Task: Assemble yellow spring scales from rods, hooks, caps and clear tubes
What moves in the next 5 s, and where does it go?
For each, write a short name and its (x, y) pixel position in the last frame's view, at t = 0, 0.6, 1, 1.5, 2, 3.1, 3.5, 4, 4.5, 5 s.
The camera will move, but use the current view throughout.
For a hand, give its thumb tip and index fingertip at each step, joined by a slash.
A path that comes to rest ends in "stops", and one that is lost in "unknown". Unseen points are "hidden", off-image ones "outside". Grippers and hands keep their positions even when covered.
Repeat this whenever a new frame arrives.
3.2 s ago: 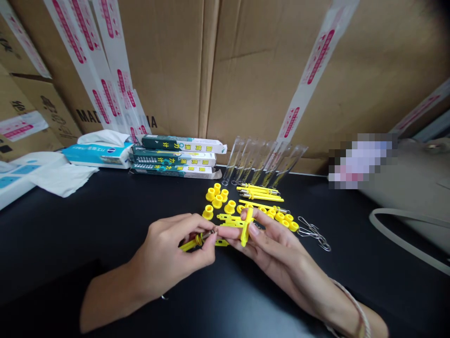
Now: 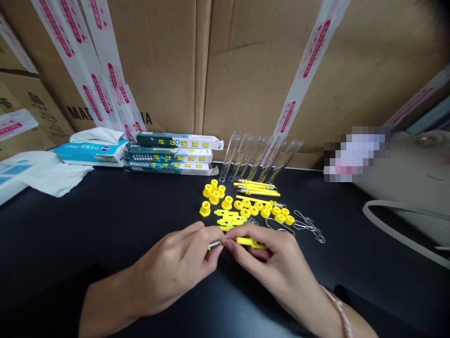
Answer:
yellow scale rod with spring and hook: (209, 247) (209, 250) (201, 238) (193, 252) (204, 247) (200, 247) (201, 249) (170, 236) stops
flat yellow slotted connector: (247, 242) (248, 243) (249, 234) (249, 238) (246, 248) (252, 218) (237, 234) (234, 234) (230, 238) (229, 240)
left hand: (214, 242)/(223, 243) (218, 244)/(224, 246) (210, 234)/(217, 231) (217, 237)/(224, 237) (211, 244)/(218, 251) (202, 246)/(213, 251) (202, 247)/(213, 254) (201, 247)/(211, 257) stops
right hand: (228, 245)/(222, 249) (228, 244)/(223, 248) (228, 237)/(224, 229) (224, 241)/(225, 244) (231, 246)/(226, 250) (241, 223)/(236, 224) (233, 234)/(228, 233) (230, 236)/(230, 233) (226, 241)/(226, 242) (225, 244)/(222, 244)

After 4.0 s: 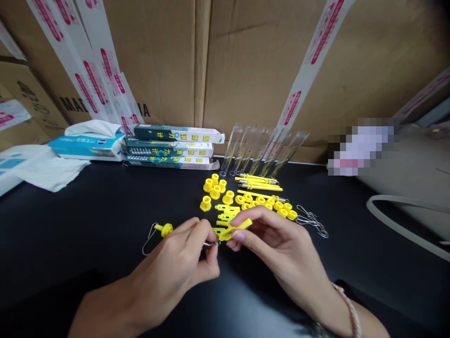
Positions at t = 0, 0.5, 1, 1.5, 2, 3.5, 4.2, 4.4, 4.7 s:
yellow scale rod with spring and hook: (169, 231) (171, 232) (172, 233) (171, 235) (170, 234) (206, 253) stops
flat yellow slotted connector: (236, 229) (232, 233) (231, 235) (229, 238) (228, 235) (235, 238) (238, 240) (239, 239) (241, 238)
left hand: (201, 242)/(211, 252) (201, 246)/(209, 256) (201, 245)/(208, 254) (200, 250)/(208, 259) (204, 253)/(211, 253) (216, 244)/(211, 259) (215, 246)/(211, 258) (213, 242)/(210, 255) (216, 247)/(211, 258)
right hand: (232, 232)/(232, 229) (228, 236)/(227, 237) (226, 240)/(223, 240) (223, 243)/(220, 243) (221, 238)/(224, 239) (220, 243)/(241, 241) (224, 245)/(232, 242) (223, 246)/(238, 245) (224, 241)/(250, 243)

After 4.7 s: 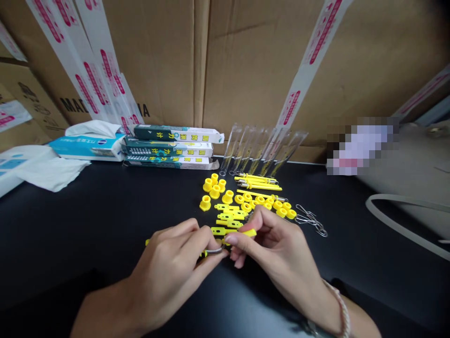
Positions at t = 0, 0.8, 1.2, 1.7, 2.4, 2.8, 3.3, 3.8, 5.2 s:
yellow scale rod with spring and hook: (204, 253) (206, 238) (204, 241) (202, 236) (193, 240) (139, 241) (142, 241) (142, 238) (194, 235)
flat yellow slotted connector: (240, 237) (238, 224) (238, 223) (235, 222) (224, 232) (225, 235) (220, 228) stops
small metal clip: hidden hidden hidden hidden hidden hidden (261, 228) (246, 221) (232, 225)
left hand: (216, 246)/(211, 257) (216, 236)/(220, 237) (216, 236)/(220, 236) (214, 234)/(220, 235) (213, 236)/(219, 234) (219, 237)/(223, 240) (215, 231)/(223, 226) (214, 230)/(224, 219) (220, 238)/(222, 226)
right hand: (223, 239)/(249, 242) (230, 224)/(230, 229) (233, 228)/(232, 223) (237, 217)/(233, 217) (230, 235)/(222, 227) (234, 242)/(228, 234) (263, 233)/(267, 223) (252, 227)/(247, 225) (240, 227)/(229, 225)

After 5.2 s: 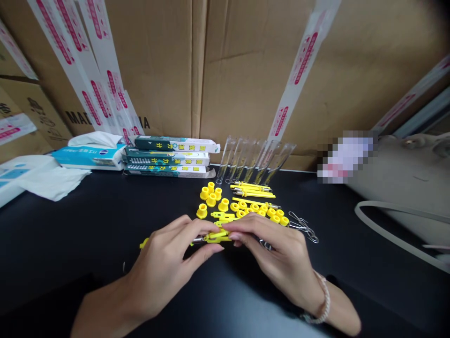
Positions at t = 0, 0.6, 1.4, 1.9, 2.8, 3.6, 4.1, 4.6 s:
yellow scale rod with spring and hook: (191, 242) (148, 246) (146, 246) (145, 249) (188, 253) (192, 246) (196, 243) (192, 242)
flat yellow slotted connector: (218, 235) (219, 242) (218, 235) (219, 239) (219, 238) (229, 226) (235, 221) (238, 215)
clear plastic tube: (280, 164) (280, 164) (281, 163) (314, 152) (263, 209) (253, 207) (251, 211) (243, 211)
left hand: (215, 245)/(218, 234) (216, 247)/(216, 254) (212, 243)/(214, 248) (215, 245)/(217, 251) (221, 255)/(212, 241) (198, 251)/(210, 232) (199, 239)/(208, 223) (207, 252)/(205, 215)
right hand: (234, 234)/(224, 233) (227, 244)/(230, 241) (270, 173)/(286, 159) (293, 160)/(295, 161) (245, 231)/(236, 218) (232, 226)/(223, 217) (228, 228)/(220, 215) (197, 251)/(206, 225)

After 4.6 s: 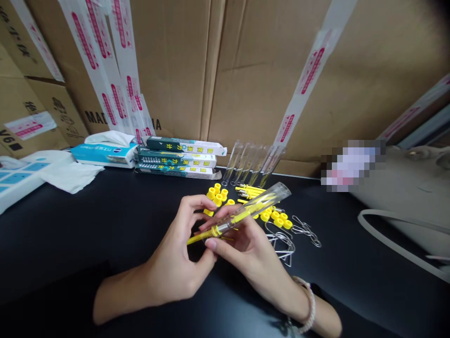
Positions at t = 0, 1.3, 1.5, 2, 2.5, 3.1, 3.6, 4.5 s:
yellow scale rod with spring and hook: (202, 236) (235, 218) (237, 217) (238, 220) (234, 222) (230, 222) (236, 220) (229, 232)
flat yellow slotted connector: (247, 213) (280, 180) (285, 177) (281, 172) (269, 175) (265, 177) (277, 170) (261, 188)
clear plastic tube: (252, 209) (269, 191) (270, 190) (257, 200) (249, 202) (245, 201) (254, 196) (249, 205)
left hand: (216, 247)/(216, 211) (226, 247)/(228, 223) (228, 247)/(225, 224) (230, 250)/(218, 229) (227, 253)/(210, 226) (222, 252)/(195, 229) (233, 255)/(219, 229) (233, 266)/(224, 228)
right hand: (208, 244)/(216, 221) (241, 212)/(248, 194) (245, 211)/(251, 193) (224, 237)/(227, 219) (228, 230)/(222, 222) (220, 233)/(218, 225) (232, 223)/(224, 216) (227, 231)/(220, 227)

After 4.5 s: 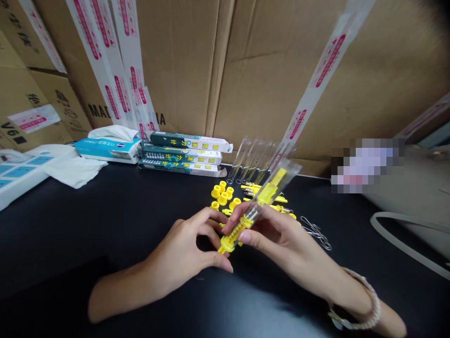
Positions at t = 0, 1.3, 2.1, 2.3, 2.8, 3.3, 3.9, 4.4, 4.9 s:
yellow scale rod with spring and hook: (236, 233) (215, 227) (205, 229) (207, 230) (207, 232) (206, 234) (201, 229) (195, 227) (195, 227)
flat yellow slotted connector: (271, 187) (224, 180) (245, 199) (249, 201) (250, 209) (248, 214) stops
clear plastic tube: (259, 205) (220, 203) (226, 213) (228, 214) (230, 219) (228, 224) (224, 220) (218, 219) (218, 220)
yellow flanged cap: (235, 204) (235, 204) (274, 192) (283, 192) (274, 198) (268, 207) (268, 205) (264, 202) (261, 204)
left hand: (240, 268)/(230, 228) (223, 217)/(226, 210) (226, 224)/(229, 214) (228, 227)/(229, 216) (229, 231)/(224, 224) (220, 205)/(229, 225) (213, 204)/(227, 212) (189, 188)/(217, 214) (188, 186)/(219, 209)
right hand: (235, 232)/(227, 228) (236, 231)/(233, 223) (266, 199)/(266, 193) (273, 199)/(268, 188) (269, 208)/(268, 194) (261, 213)/(260, 205) (264, 210)/(260, 198) (269, 207)/(254, 187) (264, 203)/(253, 194)

